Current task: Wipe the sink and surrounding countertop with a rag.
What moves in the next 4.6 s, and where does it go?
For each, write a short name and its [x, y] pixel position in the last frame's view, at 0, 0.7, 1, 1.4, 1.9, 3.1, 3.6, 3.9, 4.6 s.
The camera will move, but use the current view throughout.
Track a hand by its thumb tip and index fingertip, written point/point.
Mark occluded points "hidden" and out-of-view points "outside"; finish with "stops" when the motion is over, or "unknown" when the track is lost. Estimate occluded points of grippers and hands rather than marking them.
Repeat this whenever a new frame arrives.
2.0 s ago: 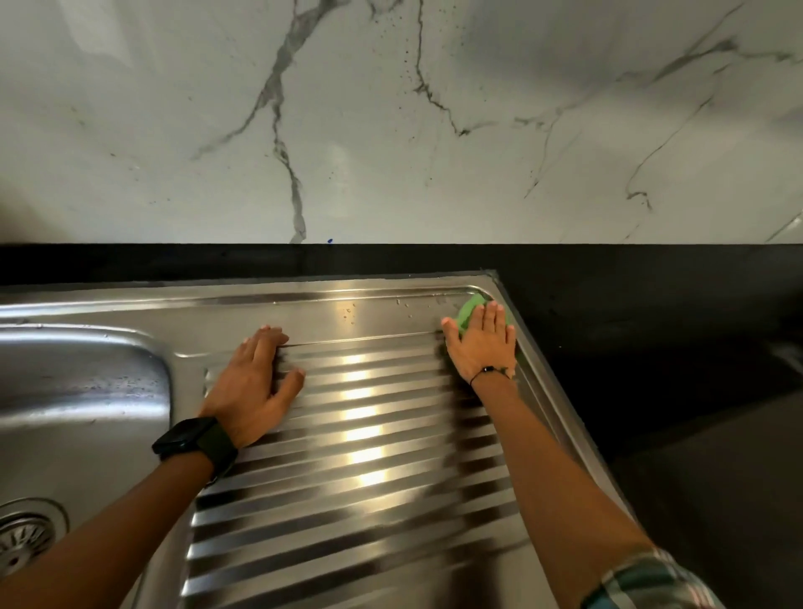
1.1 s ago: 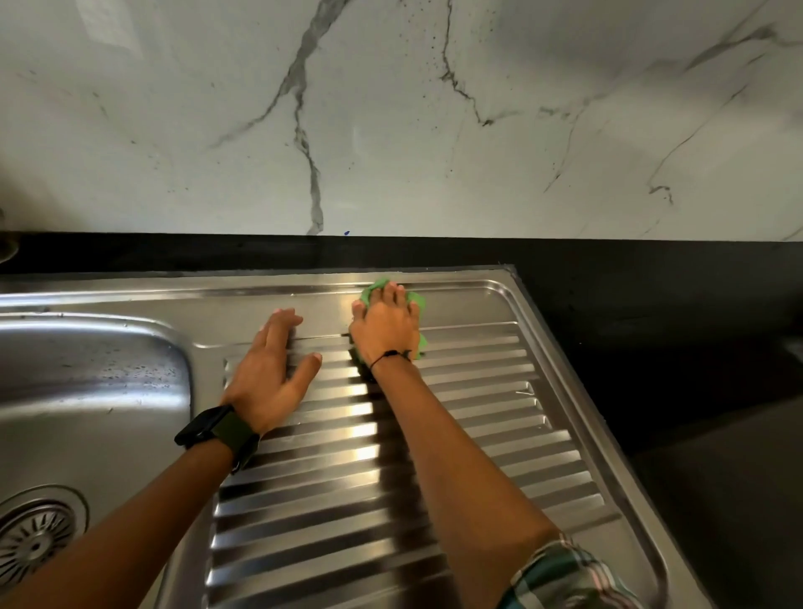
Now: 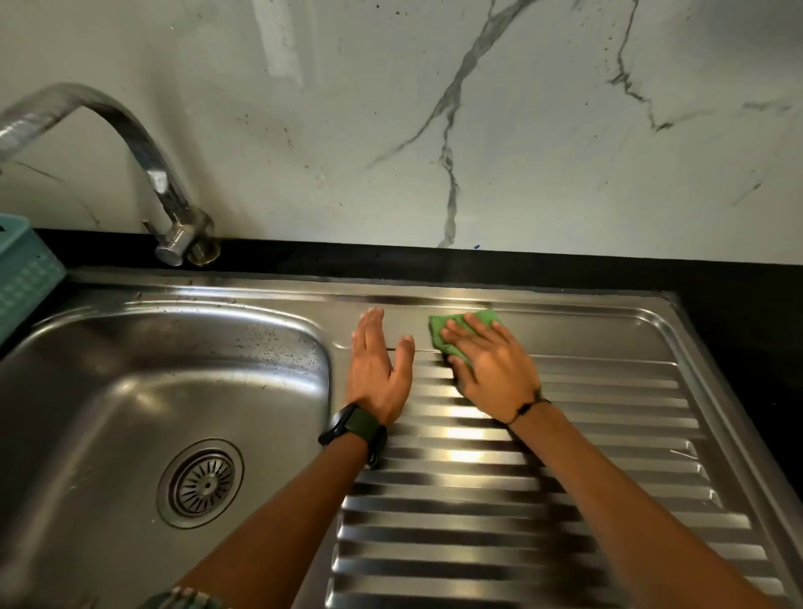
green cleaning rag: [463, 331] [640, 350] [530, 341] [334, 316] [413, 316] [356, 297] [656, 315] [668, 322] [418, 313]
left hand: [406, 334]/[380, 306] [407, 335]/[385, 304] [377, 331]/[359, 304] [285, 315]/[293, 292] [319, 337]/[308, 299] [357, 359]/[311, 299] [355, 359]/[311, 301] [350, 360]/[307, 298] [297, 336]/[287, 292]
right hand: [452, 355]/[443, 326] [615, 352]/[628, 335] [495, 337]/[512, 316] [291, 336]/[298, 302] [411, 341]/[396, 310] [353, 339]/[341, 303] [634, 341]/[628, 310] [640, 338]/[648, 314] [388, 323]/[398, 304]

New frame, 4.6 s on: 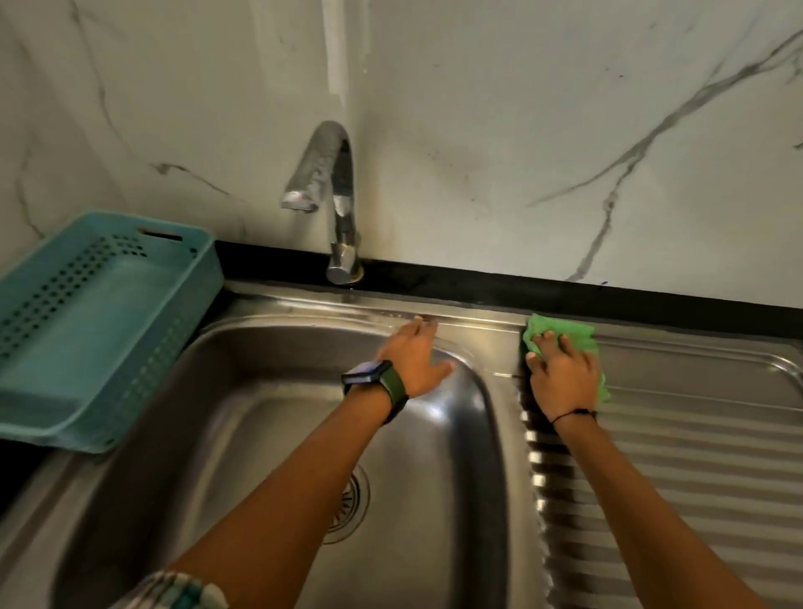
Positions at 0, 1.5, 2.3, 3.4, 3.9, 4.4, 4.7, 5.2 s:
green cleaning rag: [562, 344] [270, 303] [251, 293] [439, 327] [368, 307] [247, 302] [335, 315] [388, 333]
left hand: [451, 359]/[431, 315] [236, 358]/[220, 323] [235, 361]/[218, 314] [232, 359]/[214, 315] [237, 361]/[217, 315] [239, 359]/[228, 319] [235, 362]/[215, 315] [214, 431]/[202, 378]
right hand: [533, 352]/[535, 333] [261, 341]/[250, 299] [235, 328]/[214, 297] [434, 369]/[427, 307] [349, 331]/[359, 286] [250, 332]/[228, 299] [352, 351]/[315, 308] [361, 348]/[379, 310]

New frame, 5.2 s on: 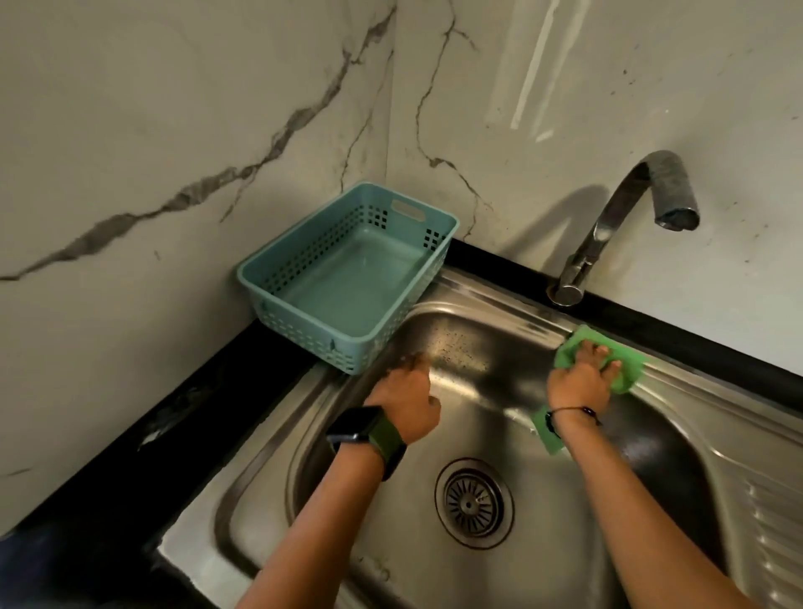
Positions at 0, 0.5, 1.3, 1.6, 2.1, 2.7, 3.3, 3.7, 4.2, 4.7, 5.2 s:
green cleaning rag: [595, 367] [437, 316] [382, 406] [368, 483] [321, 491] outside [247, 500] outside outside outside outside
left hand: [430, 396]/[423, 346] [353, 460]/[355, 391] [343, 424]/[351, 408] [327, 408]/[336, 411] [299, 425]/[313, 358] [307, 494]/[335, 443] [223, 509]/[228, 452] [270, 501]/[275, 458] [345, 524]/[342, 499] outside outside
right hand: [563, 371]/[587, 341] [419, 335]/[410, 292] [377, 394]/[368, 347] [357, 460]/[332, 408] [315, 495]/[296, 423] outside [204, 577]/[187, 507] outside/[309, 606] outside/[289, 601] outside outside

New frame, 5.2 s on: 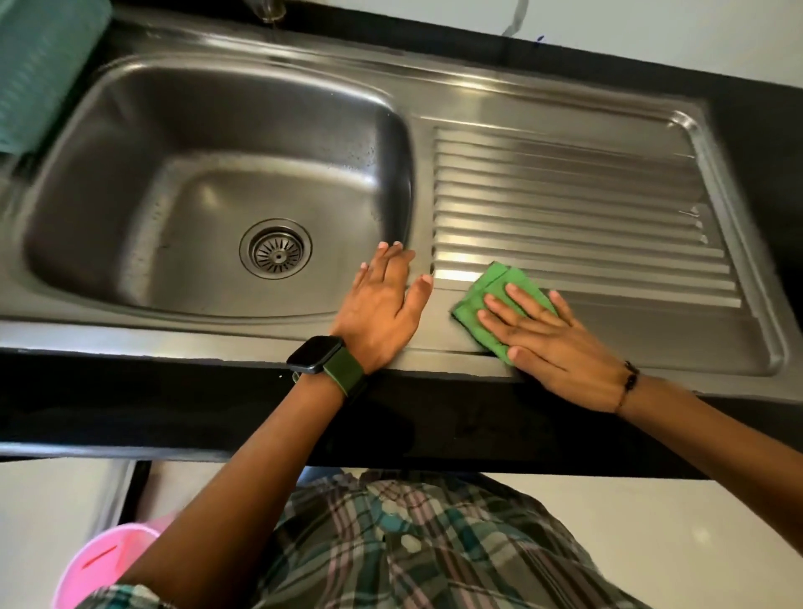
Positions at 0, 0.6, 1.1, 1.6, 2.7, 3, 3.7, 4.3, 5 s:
green cleaning rag: [502, 308] [523, 268] [576, 299] [637, 312] [446, 249] [674, 270] [460, 208] [702, 210] [477, 160]
left hand: [424, 273]/[413, 246] [484, 265]/[460, 223] [502, 274]/[478, 231] [525, 290]/[496, 237] [446, 248]/[434, 229] [487, 259]/[464, 231] [482, 242]/[449, 203] [509, 224]/[476, 189] [483, 183]/[460, 157]
right hand: [505, 344]/[479, 303] [512, 295]/[500, 253] [558, 320]/[558, 279] [627, 347]/[612, 312] [443, 291]/[423, 262] [692, 308]/[662, 283] [438, 225]/[436, 202] [707, 238]/[694, 212] [455, 182]/[446, 162]

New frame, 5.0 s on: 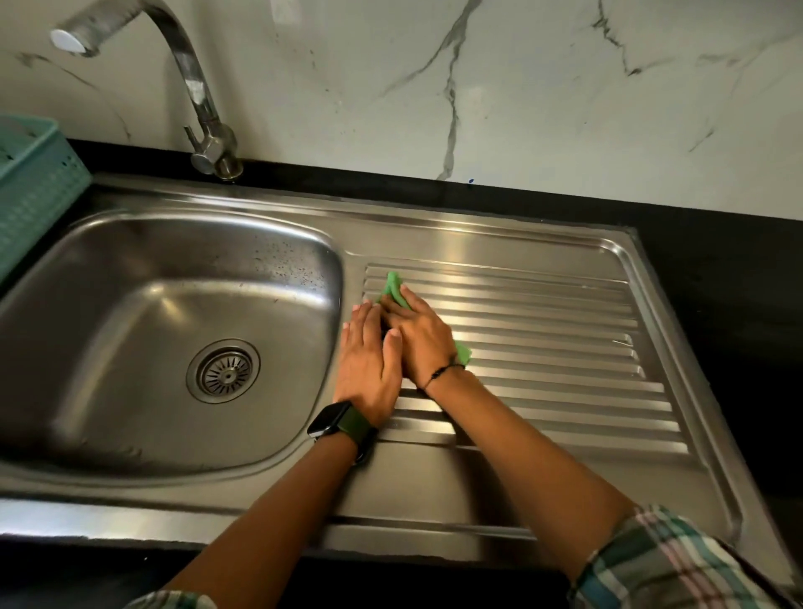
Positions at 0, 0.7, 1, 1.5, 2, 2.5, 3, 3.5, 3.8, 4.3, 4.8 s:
green cleaning rag: [399, 298] [555, 321] [383, 281] [538, 290] [593, 284] [383, 237] [554, 261] [297, 337] [13, 383] outside outside
left hand: [392, 329]/[379, 297] [398, 331]/[384, 299] [395, 328]/[373, 298] [401, 335]/[381, 299] [418, 310]/[396, 273] [405, 298]/[379, 261] [398, 334]/[384, 289] [208, 372]/[206, 322] outside outside outside
right hand: [376, 320]/[371, 299] [544, 338]/[535, 314] [368, 289]/[362, 277] [550, 318]/[530, 293] [596, 287]/[597, 283] [375, 256]/[367, 242] [552, 282]/[546, 261] [297, 353]/[284, 334] outside outside outside

